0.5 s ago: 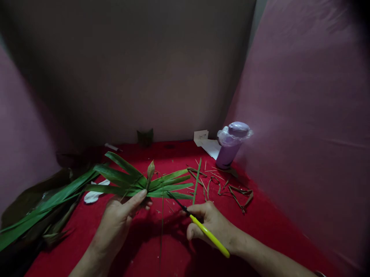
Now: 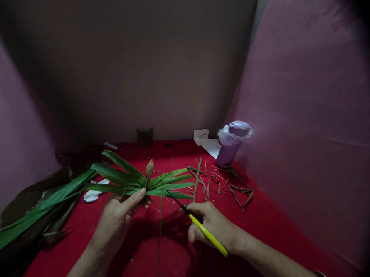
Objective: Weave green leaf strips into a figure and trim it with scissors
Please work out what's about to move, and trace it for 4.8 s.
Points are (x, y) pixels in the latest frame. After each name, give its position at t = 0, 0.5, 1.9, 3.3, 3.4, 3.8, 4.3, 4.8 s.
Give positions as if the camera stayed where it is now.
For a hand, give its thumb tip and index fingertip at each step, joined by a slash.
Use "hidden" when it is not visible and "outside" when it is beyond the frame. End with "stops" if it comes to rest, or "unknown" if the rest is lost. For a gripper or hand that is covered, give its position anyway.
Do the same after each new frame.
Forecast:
right hand: (186, 236)/(189, 231) (186, 234)/(192, 233) (187, 234)/(192, 237) (184, 233)/(189, 235) (184, 233)/(189, 234) (184, 236)/(190, 232) (188, 235)/(191, 233) (192, 228)/(183, 242)

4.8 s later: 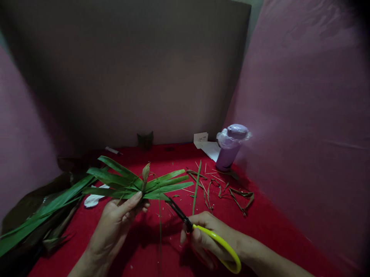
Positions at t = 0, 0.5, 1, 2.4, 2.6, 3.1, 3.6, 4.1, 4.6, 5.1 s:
left hand: (143, 193)/(142, 192) (146, 195)/(146, 195) (147, 196)/(149, 195) (142, 193)/(142, 193) (140, 193)/(140, 192) (142, 194)/(143, 194) (145, 194)/(144, 194) (147, 196)/(146, 197) (147, 195)/(147, 195) (148, 196)/(149, 195)
right hand: (192, 232)/(184, 248) (198, 207)/(180, 252) (200, 212)/(182, 252) (198, 221)/(182, 247) (187, 239)/(181, 237) (185, 242)/(183, 232) (184, 243)/(181, 230) (185, 242)/(178, 231) (188, 239)/(184, 237) (187, 239)/(188, 239)

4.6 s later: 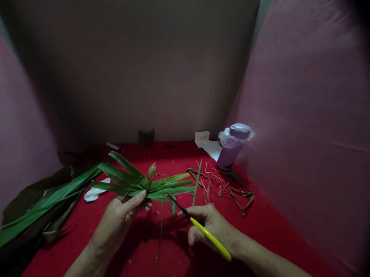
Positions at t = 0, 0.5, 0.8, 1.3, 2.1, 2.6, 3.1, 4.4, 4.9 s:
right hand: (186, 237)/(183, 235) (186, 236)/(187, 237) (185, 237)/(190, 237) (184, 238)/(191, 236) (185, 236)/(184, 236) (184, 236)/(181, 234) (185, 236)/(179, 232) (184, 236)/(182, 231) (186, 238)/(188, 238)

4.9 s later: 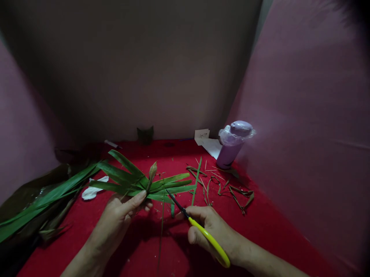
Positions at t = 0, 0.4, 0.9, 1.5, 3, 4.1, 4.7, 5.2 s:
woven green leaf figure: (147, 185) (147, 185) (148, 186) (148, 187) (144, 188) (176, 229) (184, 214) (189, 197)
scissors with yellow and red handles: (194, 223) (195, 225) (195, 224) (195, 224) (237, 191) (203, 201) (212, 197) (223, 193)
left hand: (147, 192)/(148, 193) (148, 192)/(150, 191) (148, 193)/(150, 193) (147, 193)/(150, 192) (145, 194)/(145, 194) (173, 229)/(180, 213) (166, 206)/(177, 202) (172, 219)/(174, 189)
right hand: (185, 238)/(188, 237) (188, 238)/(182, 235) (184, 227)/(178, 226) (185, 237)/(183, 234) (219, 185)/(223, 169) (189, 207)/(191, 192) (195, 201)/(198, 187) (208, 188)/(214, 178)

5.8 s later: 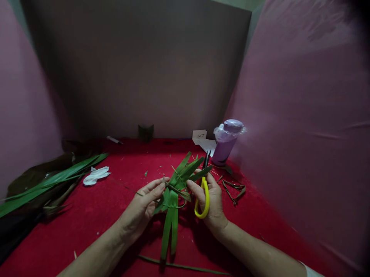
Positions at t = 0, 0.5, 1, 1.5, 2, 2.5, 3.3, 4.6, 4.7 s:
woven green leaf figure: (174, 189) (157, 181) (140, 177) (137, 171) (142, 173) stops
scissors with yellow and red handles: (204, 183) (209, 181) (184, 232) (172, 220) (176, 225) stops
left hand: (167, 184)/(171, 180) (149, 179)/(151, 173) (133, 175)/(132, 172) (130, 169)/(131, 164) (135, 171)/(136, 166) stops
right hand: (189, 180)/(194, 172) (205, 173)/(201, 170) (182, 244)/(179, 232) (158, 238)/(166, 228) (163, 244)/(173, 235) (164, 245)/(170, 234) (162, 245)/(175, 234) (162, 246)/(172, 238) (161, 246)/(172, 238)

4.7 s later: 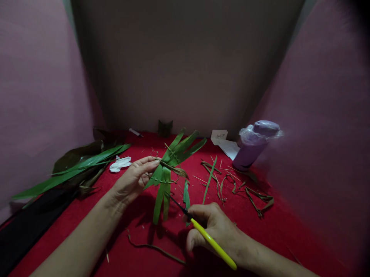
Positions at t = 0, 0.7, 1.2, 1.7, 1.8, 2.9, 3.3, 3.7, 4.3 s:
right hand: (183, 243)/(193, 237) (186, 243)/(191, 239) (184, 243)/(192, 239) (183, 242)/(192, 233) (183, 243)/(192, 235) (189, 239)/(189, 234) (189, 239)/(188, 233) (189, 238)/(189, 235) (185, 235)/(193, 237)

